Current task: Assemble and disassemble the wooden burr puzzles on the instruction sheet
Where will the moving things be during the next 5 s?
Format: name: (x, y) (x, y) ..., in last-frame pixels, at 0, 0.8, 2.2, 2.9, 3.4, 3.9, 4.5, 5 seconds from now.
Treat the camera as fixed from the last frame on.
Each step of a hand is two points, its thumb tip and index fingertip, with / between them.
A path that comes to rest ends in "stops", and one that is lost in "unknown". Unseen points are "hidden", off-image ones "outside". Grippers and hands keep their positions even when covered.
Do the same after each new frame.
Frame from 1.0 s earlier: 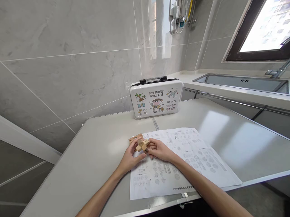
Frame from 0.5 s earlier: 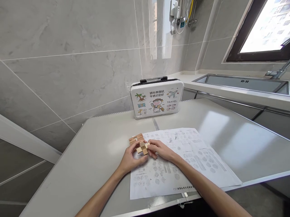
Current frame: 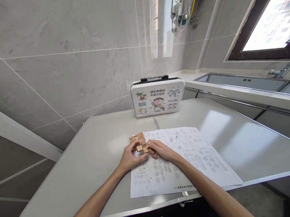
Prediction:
light wooden block burr puzzle: (142, 148) (144, 146) (143, 141) (148, 144) (146, 149) (145, 149) (146, 153) (146, 152)
left hand: (147, 155)/(144, 142) (149, 156)/(145, 139) (140, 144)/(138, 140) (152, 161)/(151, 146) (148, 155)/(145, 138) (148, 158)/(145, 143) (147, 163)/(146, 149) (148, 160)/(147, 148)
right hand: (147, 142)/(152, 151) (148, 140)/(152, 149) (150, 138)/(150, 145) (154, 132)/(155, 141) (148, 140)/(152, 148) (151, 137)/(153, 141) (152, 143)/(153, 143) (151, 153)/(149, 149)

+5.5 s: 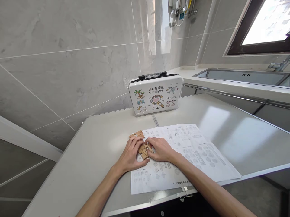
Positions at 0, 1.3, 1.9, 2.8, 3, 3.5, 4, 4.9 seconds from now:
left hand: (148, 159)/(148, 143) (127, 135)/(128, 136) (121, 133)/(123, 135) (123, 134)/(124, 136) (123, 134)/(124, 136) (124, 134)/(125, 136) (125, 134)/(126, 136) (130, 137)/(129, 136)
right hand: (150, 150)/(147, 147) (152, 142)/(150, 143) (152, 142)/(150, 144) stops

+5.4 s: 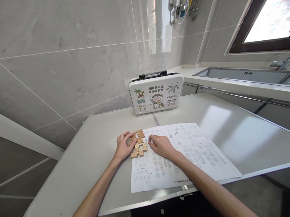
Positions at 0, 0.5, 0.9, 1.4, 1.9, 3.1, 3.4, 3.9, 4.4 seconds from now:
flat brown slotted wooden piece: (137, 131) (137, 131) (137, 131) (137, 131) (132, 137) (150, 133) (159, 138) (167, 143) (168, 145)
flat brown slotted wooden piece: (139, 136) (139, 136) (139, 136) (139, 136) (133, 141) (150, 138) (161, 144) (170, 149) (172, 152)
flat brown slotted wooden piece: (138, 141) (138, 141) (137, 142) (135, 144) (133, 145) (152, 143) (164, 150) (172, 156) (174, 159)
left hand: (135, 140)/(135, 135) (136, 140)/(135, 134) (135, 140)/(133, 135) (126, 136)/(128, 135) (126, 136)/(127, 136) (127, 137)/(128, 137) (128, 137)/(129, 137) (131, 139)/(132, 138) (141, 154)/(141, 144)
right hand: (150, 141)/(151, 142) (151, 142)/(151, 143) (151, 142)/(151, 143) (147, 140)/(146, 139) (136, 143)/(133, 138) (155, 141)/(157, 137) (167, 147)/(168, 143) (177, 153)/(178, 150) (179, 154)/(179, 152)

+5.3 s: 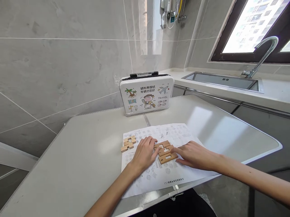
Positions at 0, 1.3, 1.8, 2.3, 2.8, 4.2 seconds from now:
flat brown slotted wooden piece: (162, 144) (160, 142) (163, 144) (166, 150) (166, 150) (163, 152)
flat brown slotted wooden piece: (168, 157) (175, 155) (174, 145) (174, 145) (174, 146) (169, 147)
left hand: (159, 147)/(158, 144) (156, 144)/(157, 149) (161, 148)/(163, 151) (166, 153)/(164, 157) (165, 153)/(163, 157) (165, 154)/(169, 154)
right hand: (179, 159)/(175, 154) (176, 156)/(179, 159) (177, 150)/(171, 147) (176, 152)/(172, 144) (177, 154)/(173, 142) (175, 157)/(170, 142)

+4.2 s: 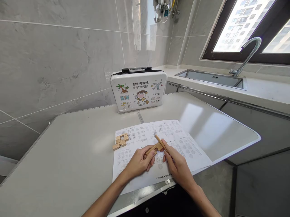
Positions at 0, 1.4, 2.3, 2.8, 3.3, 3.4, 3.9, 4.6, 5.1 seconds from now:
flat brown slotted wooden piece: (155, 149) (157, 147) (157, 147) (157, 147) (147, 139) (146, 139) (146, 138) (145, 138) (152, 142)
flat brown slotted wooden piece: hidden hidden hidden hidden (157, 147) (157, 147) (159, 150) (163, 149) (165, 146)
flat brown slotted wooden piece: (161, 143) (157, 148) (157, 148) (158, 149) (148, 138) (147, 137) (146, 136) (146, 136) (152, 140)
left hand: (157, 151)/(161, 151) (158, 151)/(159, 157) (158, 151)/(159, 156) (158, 151)/(159, 157) (147, 141)/(150, 146) (146, 141)/(149, 145) (146, 140)/(148, 145) (144, 140)/(148, 142) (150, 144)/(154, 147)
right hand: (167, 153)/(162, 139) (164, 157)/(157, 143) (164, 157)/(158, 143) (164, 157)/(157, 143) (164, 155)/(162, 140) (163, 155)/(160, 141) (162, 154)/(160, 145) (165, 151)/(164, 150) (170, 150)/(168, 147)

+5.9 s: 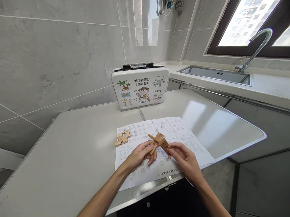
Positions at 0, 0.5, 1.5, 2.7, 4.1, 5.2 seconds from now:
flat brown slotted wooden piece: (157, 142) (157, 144) (162, 151) (161, 145) (177, 125) (176, 119)
flat brown slotted wooden piece: (164, 144) (163, 147) (163, 151) (163, 144) (176, 125) (176, 119)
flat brown slotted wooden piece: (155, 140) (156, 141) (161, 149) (162, 144) (176, 125) (176, 119)
left hand: (155, 144)/(158, 150) (156, 146)/(161, 152) (163, 158)/(162, 168) (160, 152)/(163, 153) stops
right hand: (170, 150)/(168, 147) (170, 151)/(167, 147) (168, 153)/(166, 151) (170, 149)/(168, 147) (179, 130)/(181, 127) (178, 121)/(181, 120)

